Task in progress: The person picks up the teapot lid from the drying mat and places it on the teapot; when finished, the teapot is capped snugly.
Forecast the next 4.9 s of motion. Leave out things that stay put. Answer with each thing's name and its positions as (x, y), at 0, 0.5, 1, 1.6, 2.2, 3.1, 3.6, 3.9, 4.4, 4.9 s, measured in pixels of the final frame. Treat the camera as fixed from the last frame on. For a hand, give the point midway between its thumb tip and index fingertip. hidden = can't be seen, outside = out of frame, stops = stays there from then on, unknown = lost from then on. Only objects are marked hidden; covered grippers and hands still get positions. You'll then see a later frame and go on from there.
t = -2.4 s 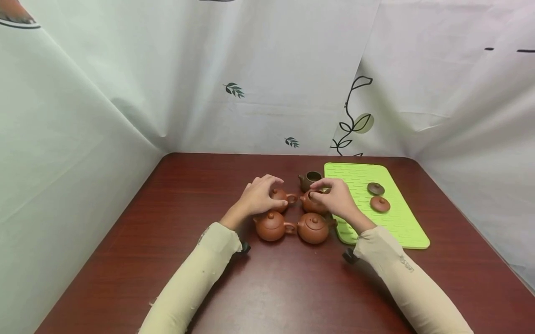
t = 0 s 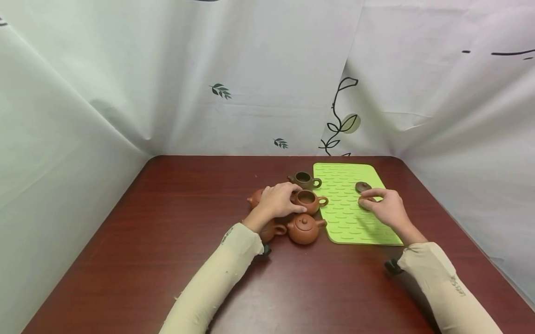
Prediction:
reddish-brown clay teapot lid: (365, 203) (366, 203) (366, 202) (366, 202) (366, 202) (364, 203) (358, 201) (354, 199) (349, 197) (340, 196)
right hand: (360, 200) (367, 200) (367, 201) (368, 202) (368, 201) (368, 202) (361, 199) (358, 197) (351, 194) (344, 194)

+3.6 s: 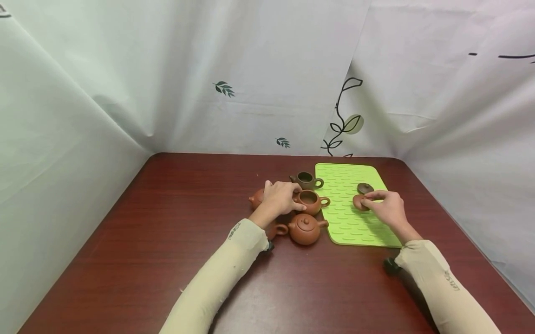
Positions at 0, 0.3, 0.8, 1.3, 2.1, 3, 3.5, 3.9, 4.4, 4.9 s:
reddish-brown clay teapot lid: (360, 202) (357, 200) (351, 198) (343, 197) (333, 195) (321, 193) (314, 193) (311, 193) stops
right hand: (363, 200) (360, 198) (354, 195) (346, 195) (335, 194) (323, 193) (316, 193) (313, 193) (310, 194) (308, 194)

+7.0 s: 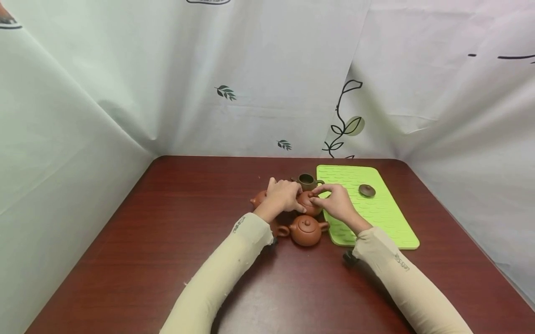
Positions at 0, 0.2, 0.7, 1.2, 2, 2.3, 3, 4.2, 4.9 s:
left hand: (301, 205) (301, 203) (302, 183) (308, 177) (304, 177) (302, 178) stops
right hand: (309, 198) (311, 199) (330, 193) (350, 188) (368, 187) stops

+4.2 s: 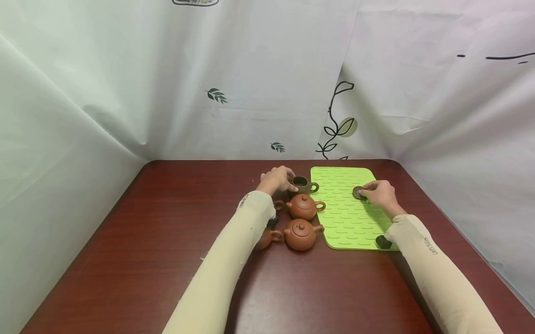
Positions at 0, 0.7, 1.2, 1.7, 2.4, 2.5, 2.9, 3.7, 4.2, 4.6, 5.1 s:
dark brown teapot lid: (359, 192) (358, 191) (351, 188) (345, 187) (338, 185) (335, 184) (329, 182) (320, 180) (314, 179) (311, 178) (307, 178)
right hand: (360, 191) (359, 189) (353, 187) (347, 186) (338, 183) (336, 182) (330, 180) (320, 179) (314, 177) (311, 176) (306, 176)

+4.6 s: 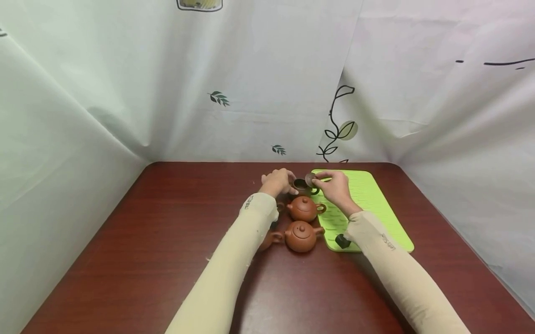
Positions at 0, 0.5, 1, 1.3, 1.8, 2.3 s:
dark brown teapot lid: (311, 180) (307, 180) (302, 179) (301, 180) (299, 182) (297, 183)
right hand: (311, 178) (307, 178) (303, 178) (301, 179) stops

